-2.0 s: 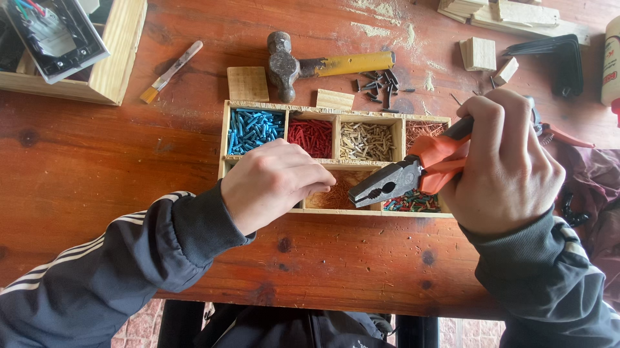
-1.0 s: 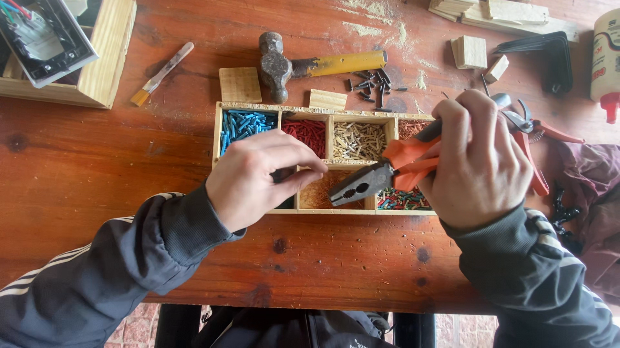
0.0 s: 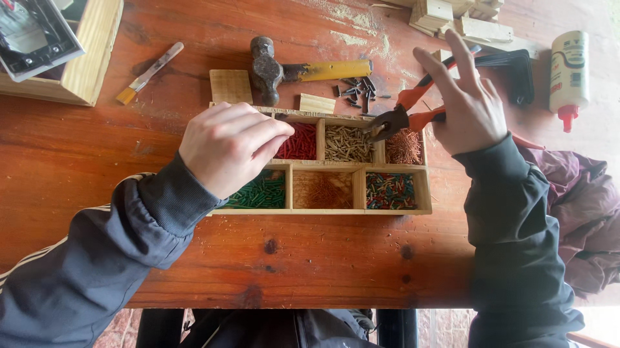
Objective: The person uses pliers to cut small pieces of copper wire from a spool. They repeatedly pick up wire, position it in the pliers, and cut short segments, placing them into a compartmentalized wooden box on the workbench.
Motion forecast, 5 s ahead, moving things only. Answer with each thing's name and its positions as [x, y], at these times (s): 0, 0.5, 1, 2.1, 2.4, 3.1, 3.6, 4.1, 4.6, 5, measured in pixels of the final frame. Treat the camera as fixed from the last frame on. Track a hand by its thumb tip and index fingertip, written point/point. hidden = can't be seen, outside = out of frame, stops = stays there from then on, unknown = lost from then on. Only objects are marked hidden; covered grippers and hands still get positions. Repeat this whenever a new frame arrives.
orange-handled combination pliers: [411, 112] [408, 114] [405, 116] [486, 116] [478, 116] [470, 119] [467, 120] [463, 120] [458, 121] [453, 121]
left hand: [282, 132]/[285, 134] [284, 134]/[286, 136] [285, 134]/[286, 136] [301, 161]/[314, 137] [301, 163]/[311, 124] [304, 169]/[310, 137] [358, 128]/[364, 121] [393, 161]/[382, 169] [377, 184]/[372, 191] [393, 171]/[392, 179]
right hand: [450, 118]/[420, 55] [447, 113]/[434, 78] [452, 115]/[411, 89] [465, 129]/[460, 122] [456, 128]/[452, 128] [449, 126]/[447, 124] [449, 126]/[445, 121] [446, 126]/[441, 120] [444, 130]/[433, 115] [439, 130]/[433, 128]

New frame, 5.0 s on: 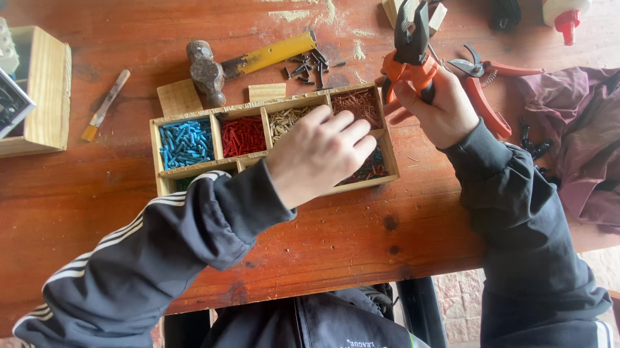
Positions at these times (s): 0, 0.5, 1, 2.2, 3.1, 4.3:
orange-handled combination pliers: [410, 70] [405, 72] [410, 72] [411, 77] [420, 74] [421, 79]
short blue insulated wire piece: hidden [343, 156] [322, 142] [326, 141] hidden hidden
left hand: [354, 140]/[354, 148] [334, 155]/[343, 155] [325, 152]/[322, 144] [320, 131]/[329, 136] [181, 128]/[182, 120] [296, 136]/[294, 148]

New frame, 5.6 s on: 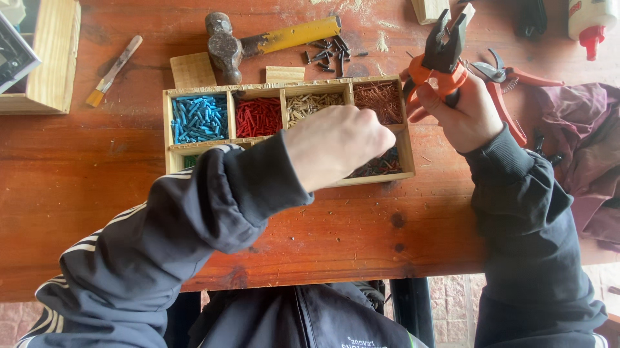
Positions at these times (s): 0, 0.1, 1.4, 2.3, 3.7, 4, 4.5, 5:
orange-handled combination pliers: [436, 75] [437, 74] [433, 75] [470, 60] [392, 148] [392, 149] [396, 146] [398, 139]
short blue insulated wire piece: hidden hidden [389, 167] [340, 145] hidden hidden hidden [333, 172]
left hand: [363, 130]/[356, 155] [370, 158]/[377, 155] [388, 166]/[396, 140] [334, 146]/[301, 136] [341, 178]/[316, 154] [339, 176]/[315, 154] [339, 176]/[313, 151] [333, 179]/[306, 149]
right hand: [418, 87]/[409, 78] [418, 88]/[410, 80] [419, 87]/[415, 82] [444, 69]/[444, 72] [377, 124]/[387, 114] [379, 123]/[390, 114] [388, 121]/[395, 113] [391, 143]/[401, 101]

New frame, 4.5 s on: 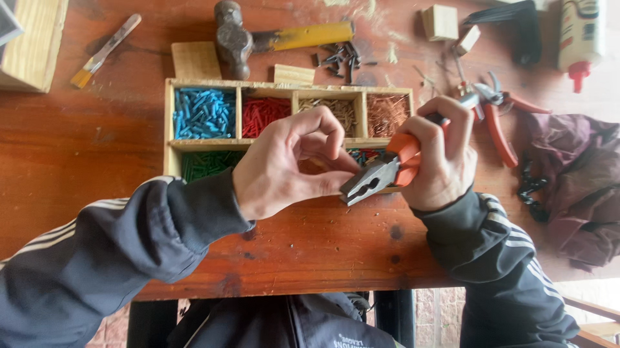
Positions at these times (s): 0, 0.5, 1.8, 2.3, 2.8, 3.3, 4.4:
orange-handled combination pliers: [403, 159] [411, 153] [417, 145] [422, 149] [396, 163] [390, 165] [397, 164]
left hand: [354, 186]/[329, 159] [345, 188]/[323, 156] [345, 183]/[316, 144] [348, 185]/[318, 141] [344, 193]/[328, 146] [350, 196]/[325, 149] [355, 185]/[336, 154]
right hand: [397, 133]/[405, 126] [408, 157]/[415, 115] [410, 128]/[423, 111] [419, 128]/[427, 113] [381, 145]/[400, 124] [372, 149]/[394, 127] [379, 153]/[398, 127]

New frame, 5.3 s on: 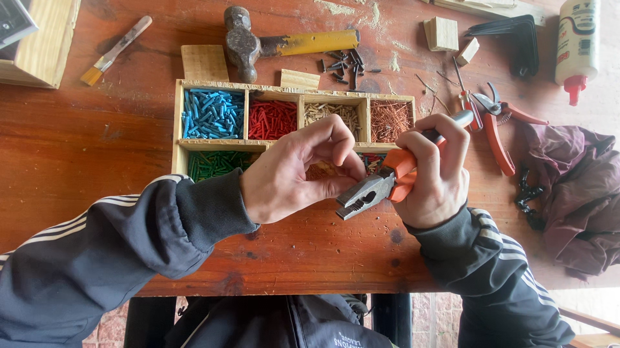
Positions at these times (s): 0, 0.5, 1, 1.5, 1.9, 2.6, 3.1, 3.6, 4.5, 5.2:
orange-handled combination pliers: [399, 175] [398, 174] [398, 178] [402, 172] [399, 173] [398, 176] [403, 179] [404, 181] [433, 167] [440, 163]
left hand: [359, 185]/[334, 165] [358, 185]/[330, 164] [359, 190]/[326, 160] [353, 184]/[325, 158] [355, 182]/[321, 163] [356, 187]/[326, 163] [357, 188]/[329, 161] [361, 197]/[329, 162] [358, 192]/[330, 164] [257, 91]/[262, 93]
right hand: [383, 156]/[402, 137] [385, 158]/[403, 139] [385, 182]/[405, 143] [386, 168]/[409, 140] [384, 175]/[407, 125] [384, 177]/[405, 143] [395, 144]/[410, 156] [403, 141]/[413, 161] [424, 129]/[436, 151] [434, 125]/[442, 148]

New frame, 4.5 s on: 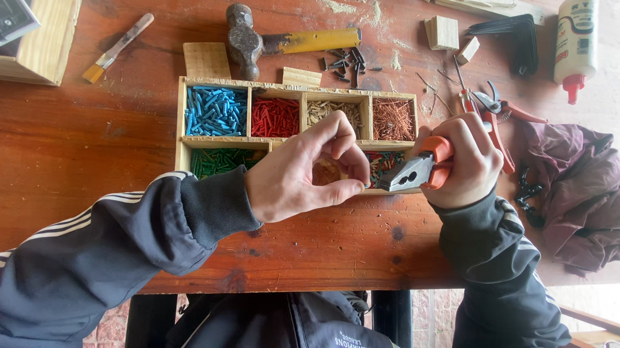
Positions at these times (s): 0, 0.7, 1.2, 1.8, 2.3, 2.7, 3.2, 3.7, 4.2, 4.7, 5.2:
orange-handled combination pliers: [434, 164] [441, 160] [439, 162] [401, 176] [395, 180] [393, 181] [389, 182] [391, 184] [390, 177] [394, 165] [402, 126]
left hand: [361, 188]/[334, 161] [260, 88]/[265, 90] [246, 92]/[238, 94] [339, 198]/[358, 182] [345, 200]/[358, 191] [350, 203]/[353, 195] [349, 206]/[352, 201] [346, 203]/[348, 204] [319, 175]/[310, 171] [305, 152]/[308, 149] [256, 54]/[251, 64]
right hand: [425, 127]/[437, 148] [435, 123]/[443, 145] [434, 126]/[438, 147] [398, 134]/[408, 152] [387, 142]/[403, 156] [388, 138]/[400, 154] [376, 158]/[394, 148] [390, 149]/[394, 148] [378, 189]/[395, 145] [390, 151]/[403, 137] [400, 110]/[406, 117]

